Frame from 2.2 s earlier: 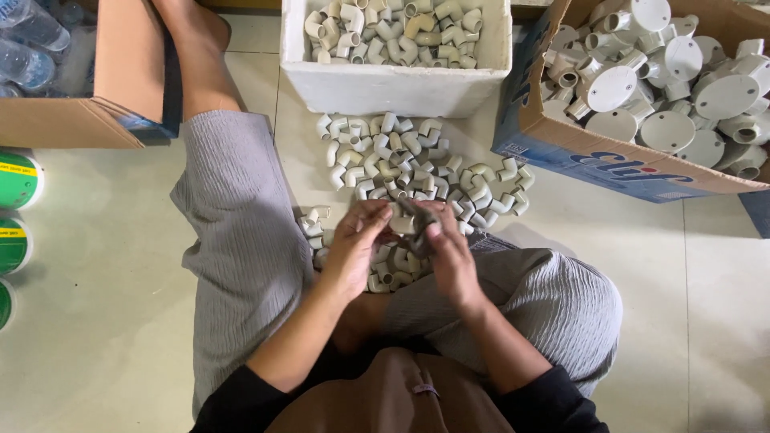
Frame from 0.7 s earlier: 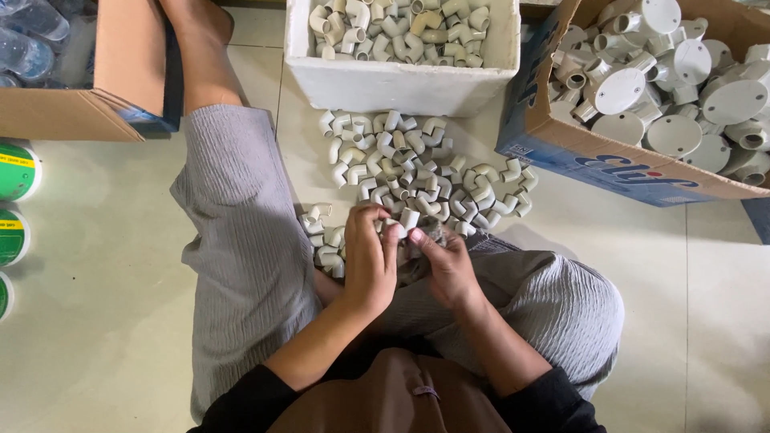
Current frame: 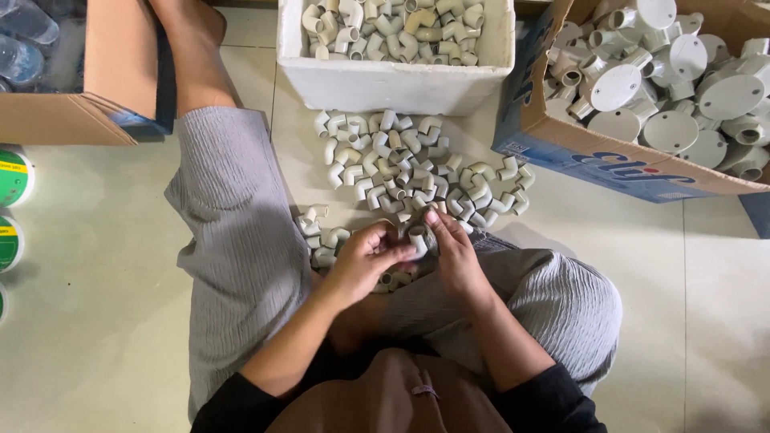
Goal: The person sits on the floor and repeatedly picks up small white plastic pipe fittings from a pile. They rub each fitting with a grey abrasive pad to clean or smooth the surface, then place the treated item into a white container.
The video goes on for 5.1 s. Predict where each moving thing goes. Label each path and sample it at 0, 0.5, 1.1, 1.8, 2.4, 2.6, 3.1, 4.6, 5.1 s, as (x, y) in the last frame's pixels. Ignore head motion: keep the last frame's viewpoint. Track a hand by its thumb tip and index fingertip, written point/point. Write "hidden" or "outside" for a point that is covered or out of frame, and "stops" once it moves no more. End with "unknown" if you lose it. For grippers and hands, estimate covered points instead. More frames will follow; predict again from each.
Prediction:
grey abrasive pad: (430, 231) (437, 222) (426, 241) (451, 228) (413, 230) (403, 226) (407, 227) (365, 219) (371, 232)
white plastic elbow fitting: hidden hidden hidden (348, 213) (392, 222) (384, 231) (387, 231) (354, 215) (336, 216)
left hand: (413, 252)/(407, 251) (418, 103)/(403, 79) (389, 221)/(386, 220) (346, 224)/(340, 221) (390, 221)/(395, 229) (383, 222)/(397, 237) (376, 218)/(395, 232) (333, 206)/(360, 212) (330, 214)/(334, 203)
right hand: (428, 204)/(411, 210) (464, 199)/(424, 197) (416, 215)/(422, 210) (459, 202)/(435, 206) (405, 223)/(409, 212) (400, 227)/(390, 208) (407, 231)/(396, 215) (349, 229)/(352, 201) (356, 232)/(366, 210)

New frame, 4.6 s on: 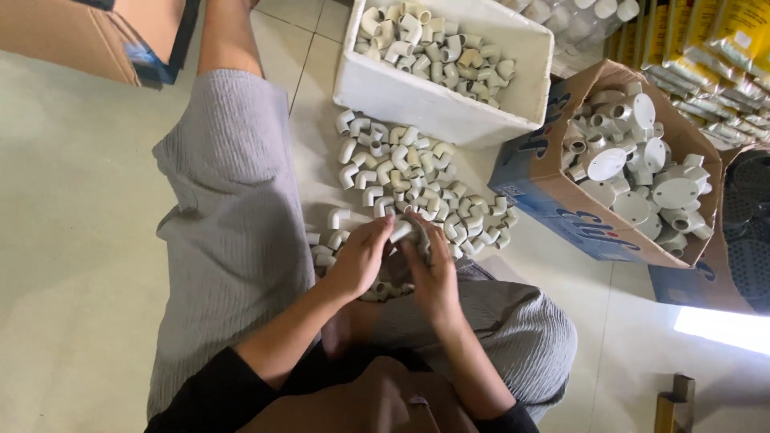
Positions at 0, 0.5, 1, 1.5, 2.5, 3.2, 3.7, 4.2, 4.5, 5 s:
grey abrasive pad: (417, 237) (423, 251) (425, 282) (445, 245) (409, 260) (441, 248) (465, 263) (468, 254) (459, 253) (434, 244)
white plastic elbow fitting: (401, 230) (403, 229) (424, 235) (426, 236) (408, 238) (419, 236) (530, 171) hidden hidden hidden
white plastic elbow fitting: hidden hidden hidden hidden hidden hidden hidden hidden (361, 182) (417, 232)
left hand: (391, 217)/(399, 227) (405, 227)/(397, 216) (425, 238)/(423, 227) (439, 258)/(430, 245) (391, 224)/(408, 233) (415, 253)/(414, 235) (509, 171)/(477, 201) (361, 176)/(350, 179) (353, 182)/(344, 178) (424, 237)/(422, 232)
right hand: (401, 243)/(406, 216) (405, 247)/(424, 229) (416, 265)/(421, 275) (426, 233)/(434, 227) (404, 269)/(390, 256) (440, 259)/(424, 245) (467, 243)/(455, 237) (476, 226)/(462, 229) (463, 228)/(452, 229) (444, 234)/(441, 220)

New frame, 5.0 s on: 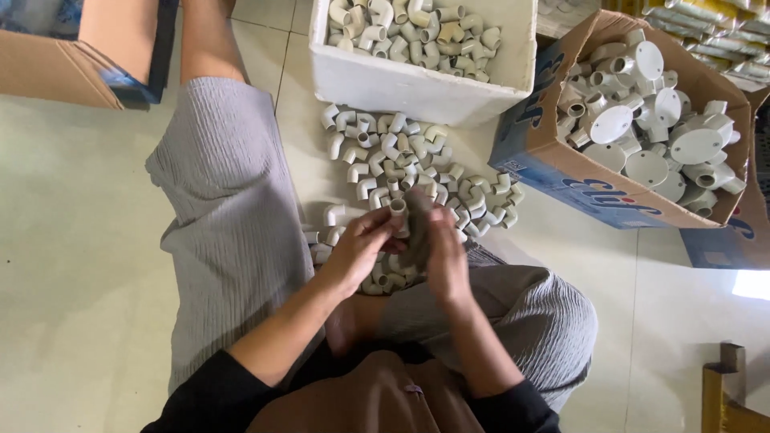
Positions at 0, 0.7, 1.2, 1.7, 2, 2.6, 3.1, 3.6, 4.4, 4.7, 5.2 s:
grey abrasive pad: (416, 226) (406, 234) (403, 251) (414, 233) (403, 247) (390, 250) (411, 271) (406, 268) (399, 235) (416, 246) (416, 245)
white plastic elbow fitting: (398, 216) (372, 212) (398, 222) (389, 204) (398, 221) (391, 216) (402, 219) (399, 224) (401, 234) (402, 239) (402, 218)
left hand: (404, 220)/(406, 215) (370, 195)/(382, 195) (390, 222)/(391, 203) (376, 199)/(378, 192) (405, 228)/(400, 208) (394, 219)/(388, 207) (396, 215)/(400, 196) (394, 229)/(393, 219) (388, 218)/(399, 249) (398, 229)/(413, 244) (399, 226)/(389, 231)
right hand: (424, 214)/(423, 200) (390, 248)/(382, 239) (427, 224)/(424, 212) (408, 240)/(402, 226) (408, 230)/(412, 207) (398, 233)/(409, 211) (425, 235)/(402, 234) (394, 241)/(402, 238) (401, 243)/(397, 217) (430, 222)/(430, 215) (412, 229)/(420, 245)

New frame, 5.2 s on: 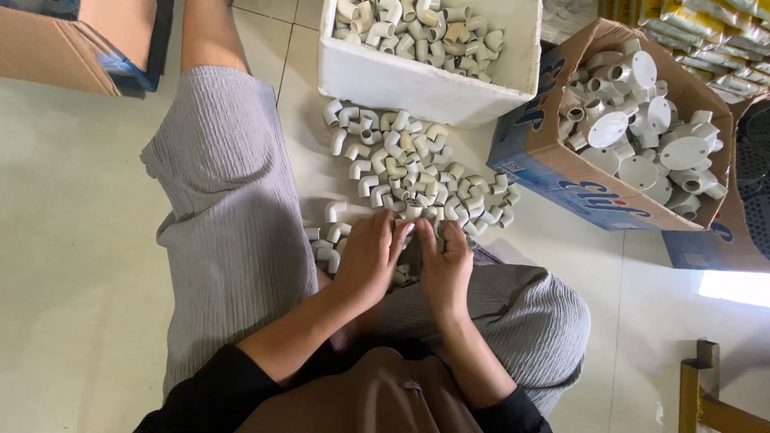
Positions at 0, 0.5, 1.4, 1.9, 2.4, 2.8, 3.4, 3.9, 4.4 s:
grey abrasive pad: (423, 241) (413, 227) (447, 217) (469, 226) (503, 224) (497, 221) (458, 214) (454, 213) (484, 218)
white plastic elbow fitting: (411, 213) (400, 235) (418, 215) (504, 62) hidden hidden hidden hidden hidden
white plastic elbow fitting: hidden hidden hidden hidden hidden (377, 215) (422, 212) (426, 206) (442, 191)
left hand: (412, 221)/(399, 226) (412, 238)/(407, 224) (418, 222)/(413, 205) (508, 85)/(521, 32) (323, 218)/(317, 212) (375, 220)/(360, 207) (437, 218)/(431, 212) (430, 214)/(425, 205) (448, 202)/(438, 193)
right hand: (421, 224)/(427, 241) (412, 218)/(411, 219) (448, 214)/(442, 207) (477, 203)/(467, 211) (528, 204)/(497, 196) (503, 203)/(508, 208) (452, 215)/(443, 191) (447, 218)/(447, 198) (471, 219)/(475, 198)

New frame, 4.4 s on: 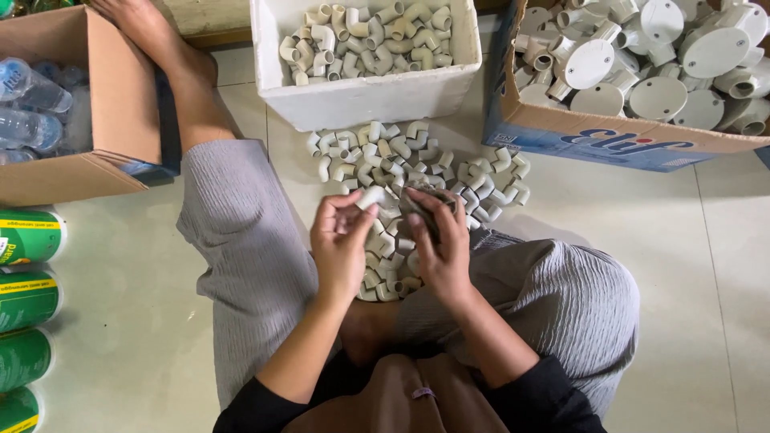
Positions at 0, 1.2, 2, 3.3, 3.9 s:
grey abrasive pad: (426, 212) (423, 262) (410, 231) (414, 225) (406, 222)
white plastic elbow fitting: (371, 197) (388, 230) (392, 212) (392, 220) (384, 232)
left hand: (379, 207)/(368, 201) (393, 240)/(390, 214) (398, 222)/(394, 208) (397, 237)/(384, 212) (380, 221)/(395, 234)
right hand: (412, 216)/(410, 194) (413, 218)/(389, 248) (391, 223)/(409, 220) (397, 210)/(399, 222) (395, 232)/(404, 223)

